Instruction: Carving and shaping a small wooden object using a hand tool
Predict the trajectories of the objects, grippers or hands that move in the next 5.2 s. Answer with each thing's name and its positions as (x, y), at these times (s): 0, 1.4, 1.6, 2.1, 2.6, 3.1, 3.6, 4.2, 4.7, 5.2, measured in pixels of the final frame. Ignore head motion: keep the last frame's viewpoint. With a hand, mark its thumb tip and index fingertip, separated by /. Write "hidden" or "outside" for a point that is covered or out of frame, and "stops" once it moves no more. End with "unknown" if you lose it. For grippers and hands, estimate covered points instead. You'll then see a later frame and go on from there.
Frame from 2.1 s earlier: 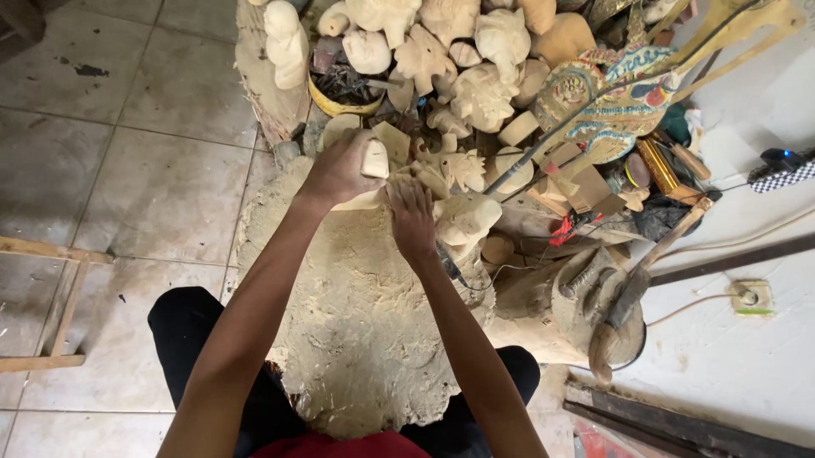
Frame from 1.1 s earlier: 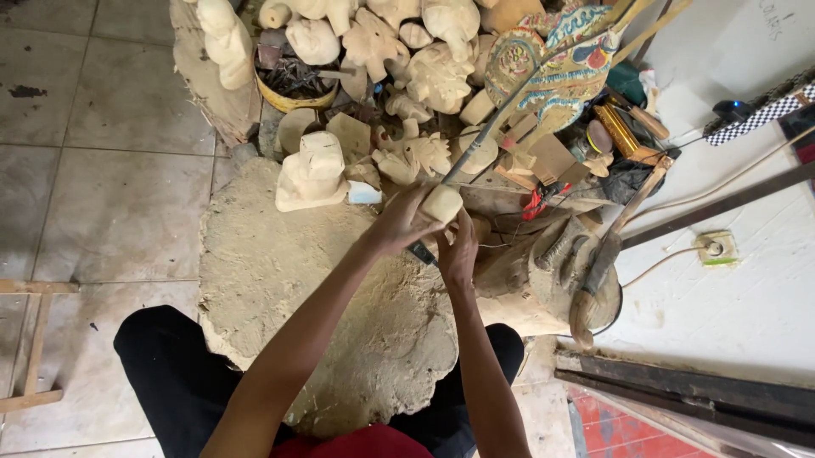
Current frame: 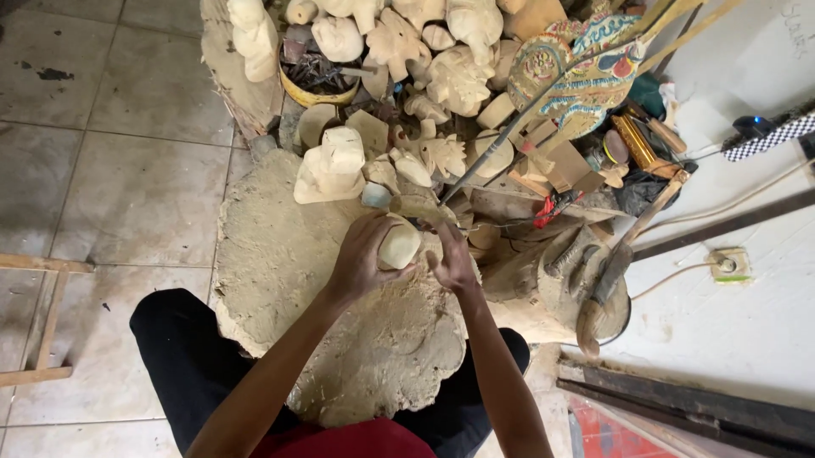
pale wooden figurine with rounded base: (399, 246) (392, 244) (384, 247) (371, 247) (383, 247) (391, 239) (391, 239) (389, 230) (397, 238) (389, 238)
piece of sandpaper: (418, 206) (418, 206) (418, 206) (418, 206) (418, 206) (427, 207) (437, 211) (445, 210) (445, 207) (410, 221)
black-handled carving tool: (428, 226) (428, 226) (428, 226) (428, 226) (434, 230) (435, 222) (443, 218) (439, 213) (441, 217) (455, 229)
left hand: (413, 266)/(401, 222) (394, 268)/(400, 217) (380, 268)/(388, 216) (375, 256)/(365, 230) (379, 253)/(374, 220) (391, 242)/(390, 212) (389, 243)/(388, 215) (387, 238)/(384, 207) (394, 250)/(391, 219) (394, 249)/(388, 219)
right hand: (424, 253)/(419, 216) (435, 240)/(416, 232) (407, 244)/(404, 238) (421, 242)/(409, 234) (426, 236)/(428, 226) (434, 230)/(438, 226) (437, 214)/(441, 211) (443, 211)/(453, 203) (452, 215)/(460, 200) (411, 236)/(409, 222)

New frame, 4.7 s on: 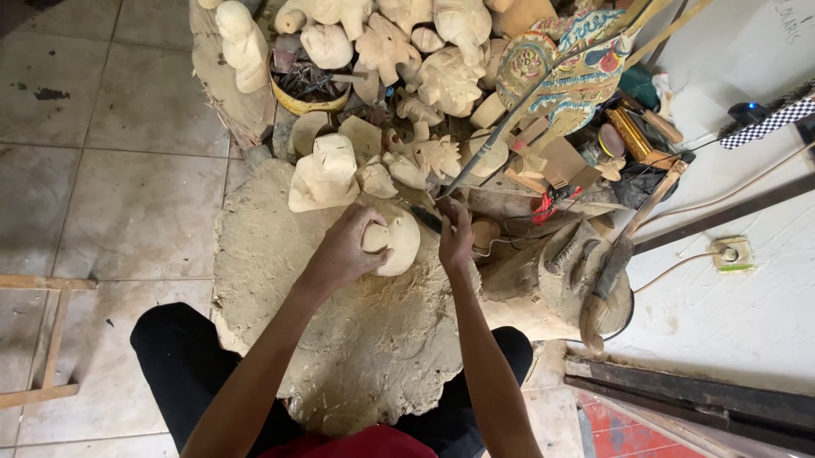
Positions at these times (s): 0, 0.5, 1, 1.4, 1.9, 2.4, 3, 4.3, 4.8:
pale wooden figurine with rounded base: (391, 240) (383, 240) (384, 239) (385, 230) stops
piece of sandpaper: (437, 207) (402, 224) (402, 221) (422, 245) (412, 220) (414, 218) (422, 216) (423, 227) (426, 243)
left hand: (387, 254)/(383, 222) (388, 252)/(380, 223) (389, 249)/(381, 221) (378, 244)/(370, 214) (387, 244)/(384, 219) (388, 244)/(385, 221) (385, 244)/(381, 218) (377, 242)/(368, 213) (372, 235)/(366, 207)
right hand: (446, 215)/(454, 199) (406, 238)/(403, 224) (410, 246)/(403, 233) (415, 240)/(414, 230) (397, 215)/(403, 214) (401, 211)/(405, 215) (423, 218)/(422, 222) (423, 234)/(430, 219) (427, 247)/(426, 246)

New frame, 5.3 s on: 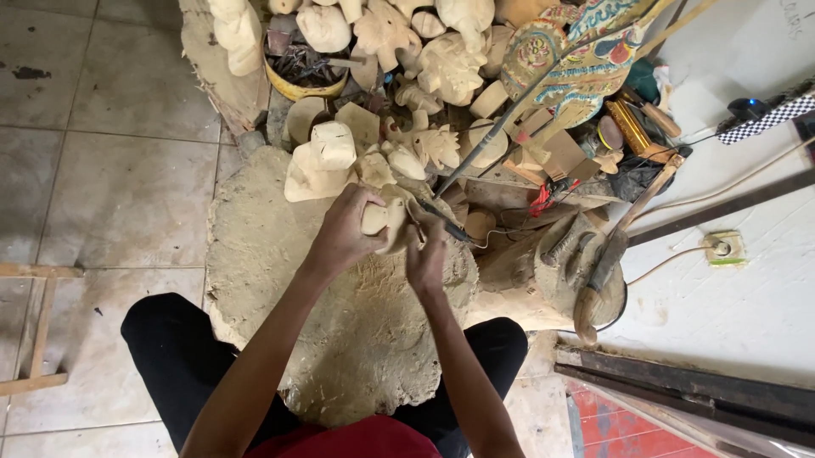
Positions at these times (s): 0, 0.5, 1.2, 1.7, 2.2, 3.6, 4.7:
pale wooden figurine with rounded base: (385, 219) (390, 225) (390, 229) (396, 232) (394, 219) (395, 218) (405, 209)
piece of sandpaper: (416, 225) (429, 203) (417, 195) (433, 203) (421, 196) (450, 206) (388, 232)
left hand: (387, 235)/(381, 205) (383, 240)/(381, 209) (393, 240)/(389, 202) (387, 251)/(372, 235) (384, 248)/(385, 208) (395, 246)/(387, 202) (412, 244)/(396, 201)
right hand: (411, 223)/(409, 217) (418, 214)/(412, 214) (418, 216)/(412, 198) (440, 219)/(436, 211) (425, 214)/(420, 199) (452, 214)/(446, 200) (390, 233)/(378, 228)

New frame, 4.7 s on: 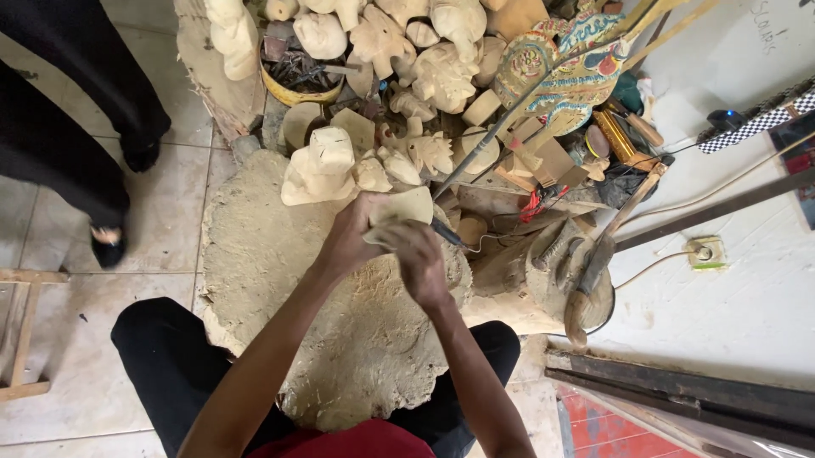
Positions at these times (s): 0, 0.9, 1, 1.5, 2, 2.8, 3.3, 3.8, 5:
piece of sandpaper: (385, 237) (433, 212) (425, 212) (444, 208) (424, 227) (403, 224) (446, 211) (438, 220) (442, 203)
left hand: (407, 248)/(391, 207) (413, 251)/(392, 185) (415, 251)/(395, 182) (411, 248)/(381, 179) (403, 248)/(378, 185) (409, 255)/(391, 190) (409, 253)/(389, 185) (403, 252)/(378, 181) (402, 251)/(381, 184)
right hand: (386, 238)/(374, 232) (422, 219)/(411, 211) (414, 227)/(401, 218) (438, 210)/(429, 209) (431, 222)/(420, 222) (398, 238)/(392, 231) (442, 209)/(432, 214) (429, 223)/(419, 220) (441, 205)/(435, 201)

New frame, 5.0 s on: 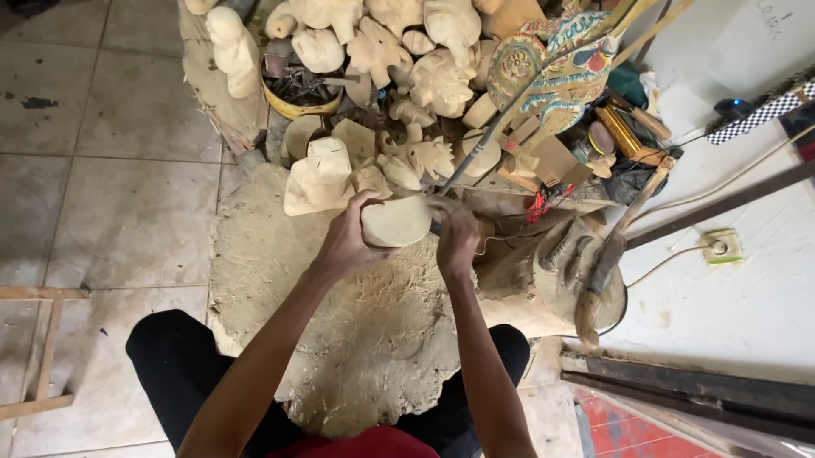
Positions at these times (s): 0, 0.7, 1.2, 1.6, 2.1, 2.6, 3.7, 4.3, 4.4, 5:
piece of sandpaper: (439, 207) (387, 226) (420, 218) (434, 206) (436, 212) (433, 216) (427, 216) (395, 221) (416, 215) (426, 203)
left hand: (400, 256)/(377, 192) (406, 260)/(387, 197) (404, 259)/(379, 192) (389, 256)/(369, 192) (386, 248)/(378, 186) (392, 243)/(392, 192) (394, 248)/(390, 197) (399, 254)/(399, 206) stops
right hand: (438, 210)/(432, 206) (390, 231)/(380, 225) (421, 221)/(407, 208) (439, 217)/(423, 201) (445, 212)/(432, 199) (438, 221)/(428, 208) (421, 224)/(411, 207) (392, 236)/(384, 225) (410, 223)/(400, 215) (400, 230)/(391, 220)

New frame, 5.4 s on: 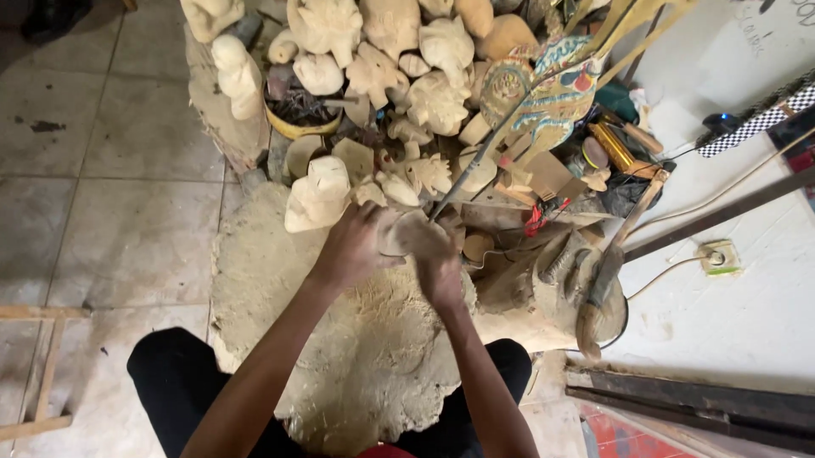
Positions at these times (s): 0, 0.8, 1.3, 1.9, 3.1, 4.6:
pale wooden figurine with rounded base: (397, 234) (401, 238) (397, 242) (399, 238) (403, 235) (391, 251)
piece of sandpaper: (410, 233) (424, 227) (421, 233) (424, 230) (407, 236) (430, 233)
left hand: (402, 264)/(393, 215) (400, 268)/(394, 222) (399, 270)/(393, 213) (402, 272)/(396, 206) (406, 271)/(401, 200) (369, 232)/(356, 221)
right hand: (415, 238)/(410, 233) (414, 230)/(407, 223) (416, 238)/(404, 229) (420, 247)/(411, 253) (428, 231)/(422, 226) (428, 249)/(423, 229)

